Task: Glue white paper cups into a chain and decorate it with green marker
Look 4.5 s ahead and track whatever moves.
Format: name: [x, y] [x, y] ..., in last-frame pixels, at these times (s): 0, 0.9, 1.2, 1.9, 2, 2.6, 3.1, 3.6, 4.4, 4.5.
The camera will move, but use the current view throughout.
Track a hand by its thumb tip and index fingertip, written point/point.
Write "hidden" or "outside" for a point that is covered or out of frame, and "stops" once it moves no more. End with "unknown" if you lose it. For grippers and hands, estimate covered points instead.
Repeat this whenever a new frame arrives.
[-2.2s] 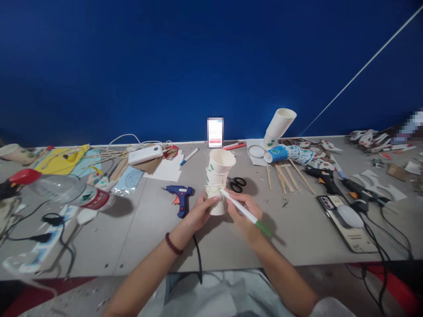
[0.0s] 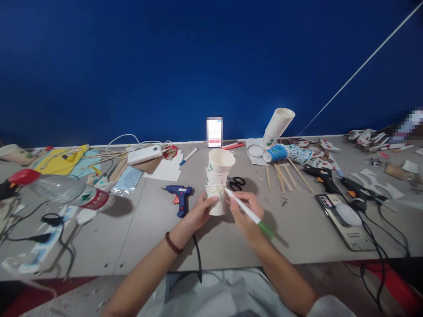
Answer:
left hand: [220, 197]/[223, 189] [220, 197]/[223, 187] [220, 196]/[222, 184] [215, 194]/[218, 184] [215, 195]/[218, 185] [216, 195]/[218, 186] [217, 194]/[221, 188] [218, 195]/[218, 183] stops

